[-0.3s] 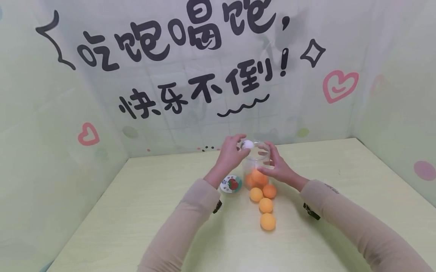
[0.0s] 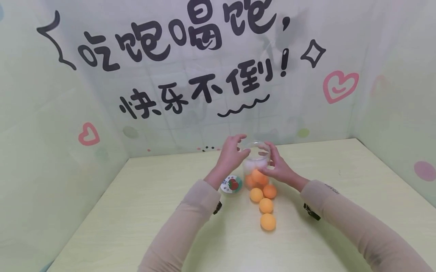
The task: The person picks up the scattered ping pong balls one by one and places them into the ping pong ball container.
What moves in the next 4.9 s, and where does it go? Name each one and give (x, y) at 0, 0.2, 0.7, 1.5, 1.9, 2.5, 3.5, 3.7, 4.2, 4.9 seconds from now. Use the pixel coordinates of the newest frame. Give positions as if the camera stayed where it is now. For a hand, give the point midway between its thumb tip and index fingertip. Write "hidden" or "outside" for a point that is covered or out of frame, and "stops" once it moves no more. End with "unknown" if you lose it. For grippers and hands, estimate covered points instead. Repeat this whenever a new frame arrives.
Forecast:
light orange ping pong ball: (268, 222) (268, 222) (268, 222) (263, 227) (258, 227) (249, 204) (235, 153) (236, 149) (243, 142) (260, 166)
left hand: (242, 143) (241, 146) (249, 178) (258, 228) (254, 229) (247, 205) (232, 150) (233, 147) (240, 141) (242, 141)

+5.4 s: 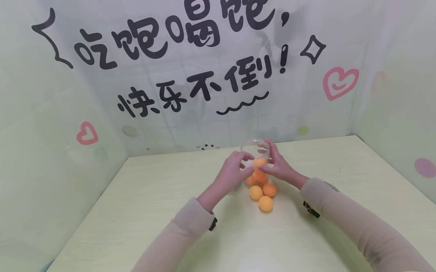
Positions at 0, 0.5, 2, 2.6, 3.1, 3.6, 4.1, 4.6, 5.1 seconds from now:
light orange ping pong ball: (266, 204) (266, 202) (247, 206) (238, 181) (232, 155) (243, 142) (254, 152) stops
left hand: (248, 164) (261, 199) (244, 203) (234, 181) (229, 154) (239, 140) (242, 140) (241, 147) (243, 150)

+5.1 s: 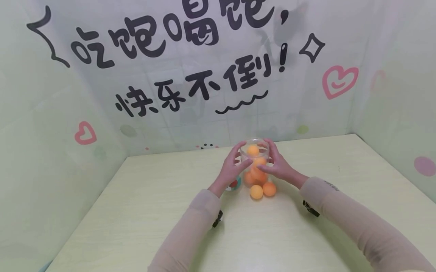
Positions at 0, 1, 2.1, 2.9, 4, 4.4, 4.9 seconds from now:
dark orange ping pong ball: (269, 189) (269, 189) (269, 189) (278, 177) (274, 136) (265, 136) (249, 154)
right hand: (254, 153) (254, 151) (261, 189) (271, 176) (266, 135) (257, 137) (259, 137)

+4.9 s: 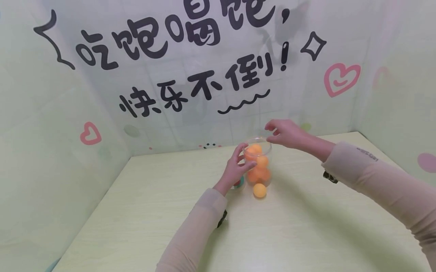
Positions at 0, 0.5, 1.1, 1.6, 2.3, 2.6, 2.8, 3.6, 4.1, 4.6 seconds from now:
light orange ping pong ball: (260, 190) (260, 190) (260, 190) (260, 191) (272, 193) (276, 189) (279, 181) (280, 140) (267, 136) (263, 148)
right hand: (261, 136) (270, 153) (260, 186) (255, 193) (264, 194) (267, 189) (270, 183) (270, 143) (257, 138) (259, 135)

